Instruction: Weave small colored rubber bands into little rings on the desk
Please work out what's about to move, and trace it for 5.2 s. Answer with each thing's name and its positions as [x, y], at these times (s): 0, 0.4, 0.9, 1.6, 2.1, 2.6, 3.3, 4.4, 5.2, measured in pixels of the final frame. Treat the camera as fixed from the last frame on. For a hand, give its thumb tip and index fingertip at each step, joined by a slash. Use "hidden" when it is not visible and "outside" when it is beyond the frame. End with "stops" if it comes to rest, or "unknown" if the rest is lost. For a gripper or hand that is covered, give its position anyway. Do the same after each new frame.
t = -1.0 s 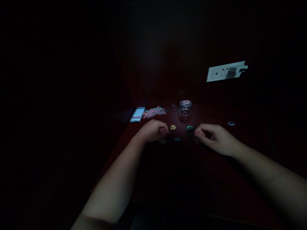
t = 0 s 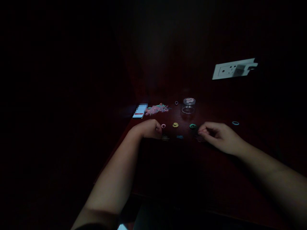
left hand: [158, 137]/[160, 138] [158, 137]/[161, 137] [153, 125]/[154, 122] [170, 140]/[168, 140] [169, 140]/[169, 140] [169, 142]/[167, 143] [163, 137]/[163, 135] [161, 148]/[164, 144] [161, 149]/[163, 147]

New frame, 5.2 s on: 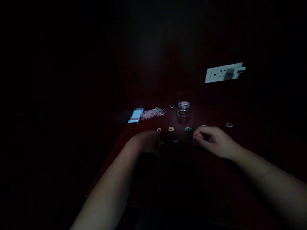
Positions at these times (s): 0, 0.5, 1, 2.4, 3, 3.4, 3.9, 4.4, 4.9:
left hand: [158, 155]/[159, 153] [157, 150]/[157, 146] [153, 153]/[155, 147] [159, 149]/[162, 142] [151, 124]/[150, 120] [150, 123]/[148, 120] [148, 123]/[149, 119] [148, 122]/[148, 119] [150, 123]/[152, 120]

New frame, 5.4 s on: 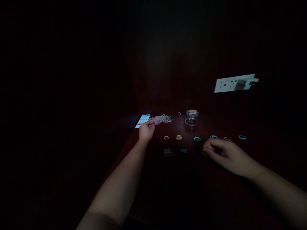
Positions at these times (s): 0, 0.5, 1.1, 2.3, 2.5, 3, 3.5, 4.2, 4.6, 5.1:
small pale yellow rubber band: [154, 125] [166, 126] [199, 147] stops
left hand: [155, 125]/[155, 122] [168, 126]/[164, 124] [195, 150]/[195, 145] [197, 150]/[198, 147] [197, 151]/[198, 147] [198, 152]/[199, 150] [196, 151]/[198, 149] stops
right hand: [204, 150]/[207, 155] [203, 150]/[207, 155] [202, 150]/[200, 150] [203, 150]/[201, 151] [203, 150]/[201, 152] [202, 150]/[202, 153] [203, 151]/[201, 151] [202, 152]/[200, 151] [203, 151]/[201, 152] [203, 151]/[202, 153]

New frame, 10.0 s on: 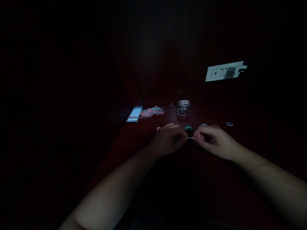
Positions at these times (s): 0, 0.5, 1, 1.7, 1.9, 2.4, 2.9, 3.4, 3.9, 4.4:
small pale yellow rubber band: [190, 138] [190, 139] [191, 138] [162, 131] [159, 137] [159, 141] [161, 141] hidden hidden hidden
left hand: [187, 138]/[186, 139] [187, 139]/[187, 140] [187, 139]/[187, 140] [159, 132]/[159, 133] [155, 137]/[156, 138] [155, 143]/[157, 142] [155, 145]/[156, 142] [159, 149]/[160, 141] [159, 145]/[161, 143] [153, 123]/[153, 124]

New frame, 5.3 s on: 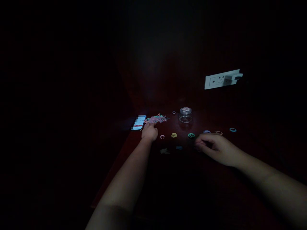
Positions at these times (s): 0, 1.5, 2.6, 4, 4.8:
small pink rubber band: hidden [158, 126] [193, 143] stops
left hand: [155, 128]/[156, 123] [159, 127]/[159, 127] [189, 143]/[191, 139] stops
right hand: [196, 145]/[198, 149] [206, 129]/[203, 132] [196, 149]/[196, 146] [196, 142]/[197, 148] [197, 144]/[197, 148]

